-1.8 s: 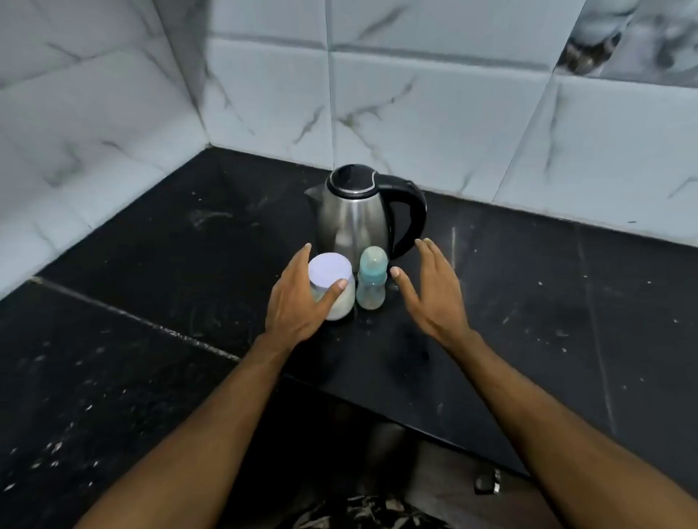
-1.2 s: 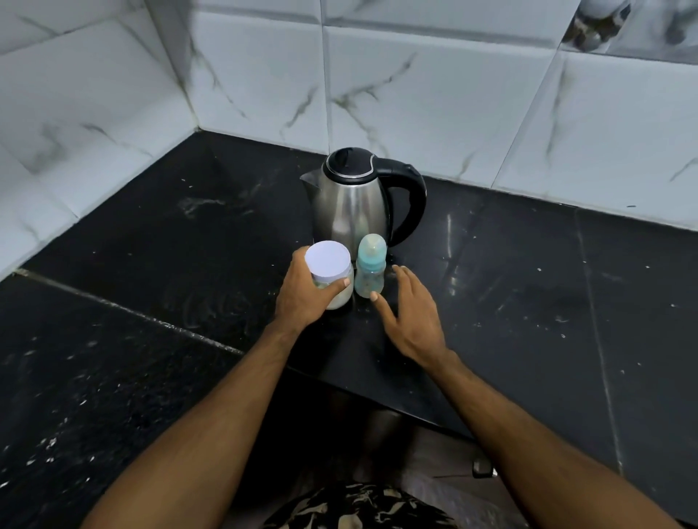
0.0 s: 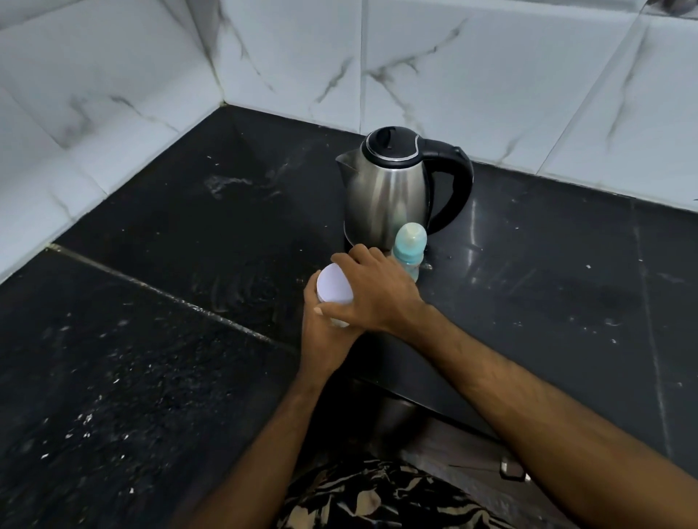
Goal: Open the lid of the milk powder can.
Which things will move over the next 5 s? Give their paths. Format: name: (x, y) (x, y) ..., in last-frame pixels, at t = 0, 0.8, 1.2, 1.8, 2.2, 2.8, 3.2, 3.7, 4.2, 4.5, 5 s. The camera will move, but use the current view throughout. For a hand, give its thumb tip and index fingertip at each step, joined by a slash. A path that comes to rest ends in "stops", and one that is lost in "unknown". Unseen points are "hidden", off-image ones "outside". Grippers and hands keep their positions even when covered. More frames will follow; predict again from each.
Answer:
left hand: (378, 315)/(330, 272) (365, 322)/(334, 267) (364, 327)/(332, 267) (359, 323)/(332, 270) (359, 327)/(332, 272) (364, 328)/(332, 271) (363, 329)/(331, 272) (367, 328)/(335, 272) (365, 324)/(333, 271) (365, 328)/(332, 272) (365, 323)/(328, 274)
right hand: (316, 305)/(333, 253) (328, 313)/(313, 259) (325, 306)/(334, 261) (318, 310)/(317, 243) (315, 304)/(322, 237) (321, 305)/(328, 243) (318, 304)/(330, 241) (323, 307)/(327, 249) (324, 310)/(324, 254) (321, 305)/(330, 249) (324, 315)/(319, 256)

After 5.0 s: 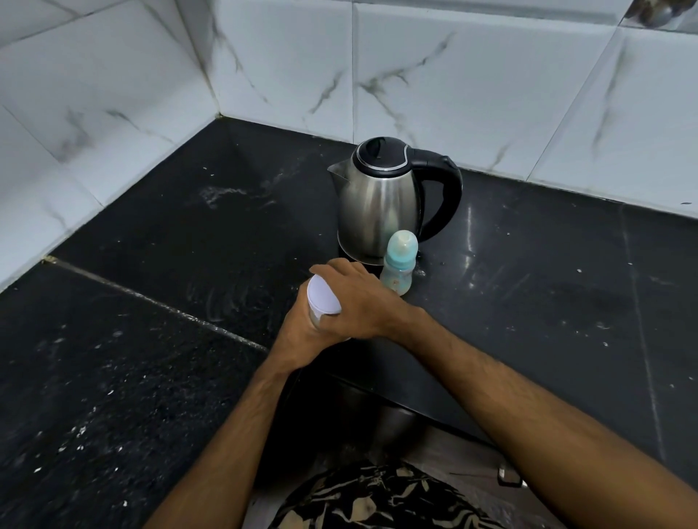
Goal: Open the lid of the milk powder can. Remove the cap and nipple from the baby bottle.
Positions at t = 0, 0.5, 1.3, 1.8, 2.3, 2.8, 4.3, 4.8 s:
clear milk powder jar: (324, 316) (326, 317) (330, 316) (336, 312) (336, 307) stops
lavender jar lid: (327, 293) (329, 292) (329, 289) (341, 272) (401, 342) (393, 359) (400, 361) (400, 361)
clear baby bottle: (397, 277) (397, 277) (397, 277) (397, 277) (397, 277) (397, 277) (414, 287) (453, 307)
clear dome bottle cap: (402, 243) (402, 243) (402, 243) (402, 243) (402, 243) (402, 243) (415, 250) (459, 275)
bottle nipple with teal ring: (400, 255) (400, 255) (400, 255) (400, 255) (400, 255) (400, 255) (414, 259) (454, 282)
left hand: (358, 330)/(322, 282) (352, 333)/(322, 279) (353, 335)/(323, 279) (355, 331)/(327, 279) (356, 334)/(329, 281) (357, 334)/(329, 282) (424, 313)/(407, 278) (463, 303)/(448, 273)
right hand: (317, 323)/(312, 264) (318, 324)/(311, 260) (314, 314)/(323, 257) (330, 295)/(321, 241) (393, 366)/(416, 331) (388, 390)/(401, 346) (400, 268)/(407, 233) (443, 294)/(447, 254)

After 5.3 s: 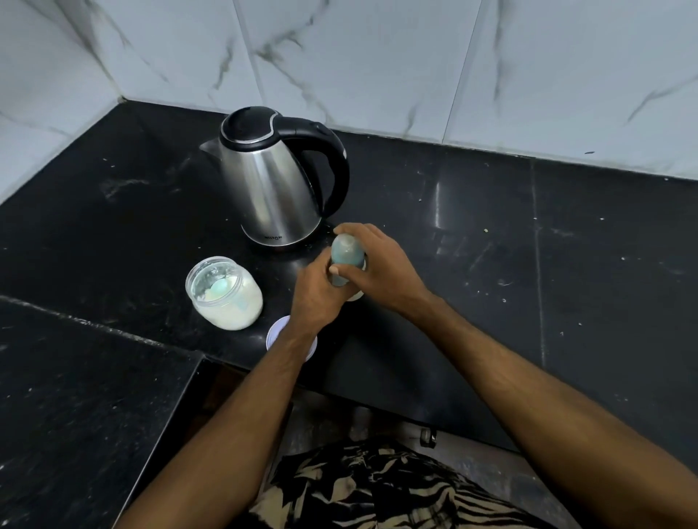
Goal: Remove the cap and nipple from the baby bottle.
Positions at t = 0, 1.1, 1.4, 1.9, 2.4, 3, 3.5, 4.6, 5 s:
clear dome bottle cap: (347, 249) (463, 232) stops
right hand: (333, 268)/(338, 229) (444, 240)/(473, 207) (359, 251)/(378, 222) (326, 265)/(341, 247) (331, 274)/(340, 246) (333, 278)/(334, 237) (328, 276)/(345, 219) (334, 275)/(341, 227) (335, 274)/(343, 228)

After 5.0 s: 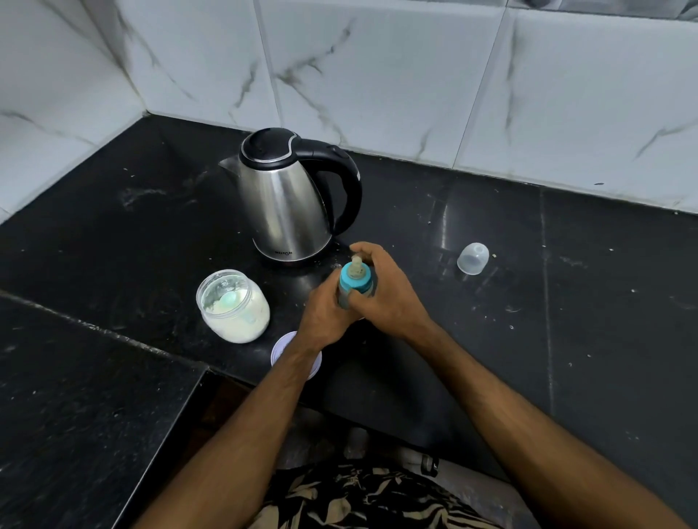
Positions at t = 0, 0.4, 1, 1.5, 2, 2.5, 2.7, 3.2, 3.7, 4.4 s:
bottle nipple with teal ring: (356, 273) (356, 273) (356, 273) (355, 274) (355, 274) (394, 250) (452, 260) (477, 296) (479, 295) (474, 332)
left hand: (370, 304)/(359, 271) (369, 306)/(358, 269) (372, 305)/(360, 267) (370, 304)/(358, 270) (370, 306)/(361, 271) (373, 304)/(362, 278) (374, 304)/(362, 280) (374, 306)/(360, 278) (373, 305)/(360, 278) (369, 319)/(349, 278)
right hand: (344, 293)/(354, 247) (345, 293)/(358, 247) (336, 288)/(362, 241) (341, 291)/(354, 243) (342, 293)/(351, 246) (377, 263)/(392, 232) (433, 270)/(448, 249) (459, 310)/(476, 266) (459, 313)/(485, 261) (399, 293)/(419, 262)

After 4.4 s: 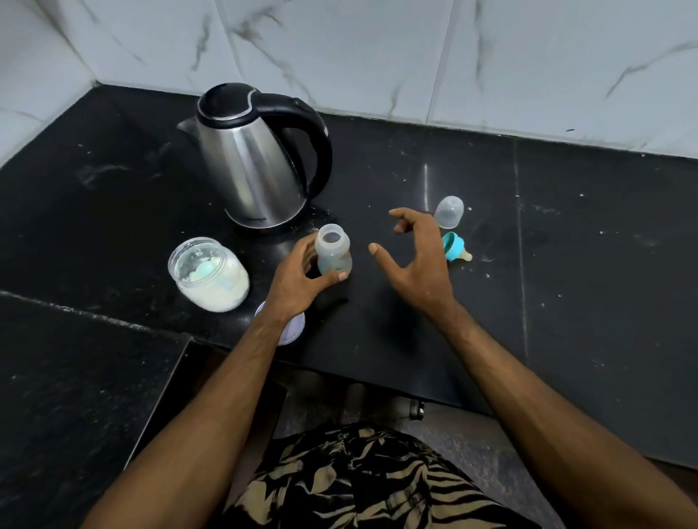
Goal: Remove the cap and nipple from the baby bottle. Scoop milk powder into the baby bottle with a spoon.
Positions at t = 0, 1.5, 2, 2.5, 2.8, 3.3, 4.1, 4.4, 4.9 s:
small mint green scoop: (204, 268) (201, 270) (204, 269) (196, 272) (199, 272) (196, 275) (190, 269) (191, 267) (190, 277)
left hand: (347, 277)/(326, 239) (231, 294)/(189, 252) (235, 300)/(193, 256) (237, 303)/(191, 256) (236, 303)/(190, 256) (236, 304)/(184, 262) (232, 301)/(184, 258) stops
right hand: (374, 246)/(392, 214) (224, 267)/(223, 252) (201, 277)/(224, 284) (213, 275)/(221, 285) (216, 270)/(206, 270) (201, 260)/(203, 253) (199, 256)/(201, 254) (205, 252)/(209, 249) (202, 266)/(202, 262)

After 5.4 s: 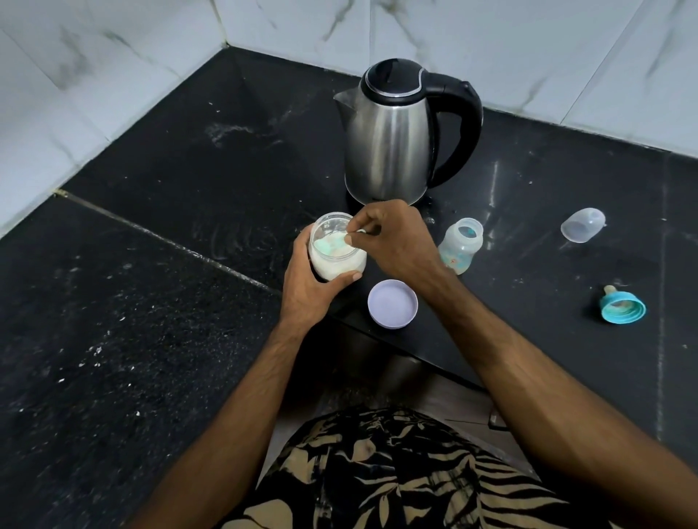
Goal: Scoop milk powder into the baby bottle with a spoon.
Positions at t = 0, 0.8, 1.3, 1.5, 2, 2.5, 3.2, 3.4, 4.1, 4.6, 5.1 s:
small mint green scoop: (327, 245) (337, 234) (346, 230) (358, 220) (433, 189) (481, 208) (488, 227) (482, 233) (474, 232) stops
left hand: (358, 275)/(321, 225) (357, 275)/(321, 225) (360, 276)/(324, 226) (361, 265)/(309, 210) (412, 235)/(372, 175) (479, 259)/(442, 212) (486, 261)/(459, 226) stops
right hand: (347, 237)/(348, 234) (365, 227)/(367, 224) (379, 222)/(379, 222) (393, 211)/(393, 210) (477, 182)/(476, 181) (524, 204)/(526, 203) (520, 215)/(518, 212) (506, 220)/(502, 219) (486, 232)/(478, 226) stops

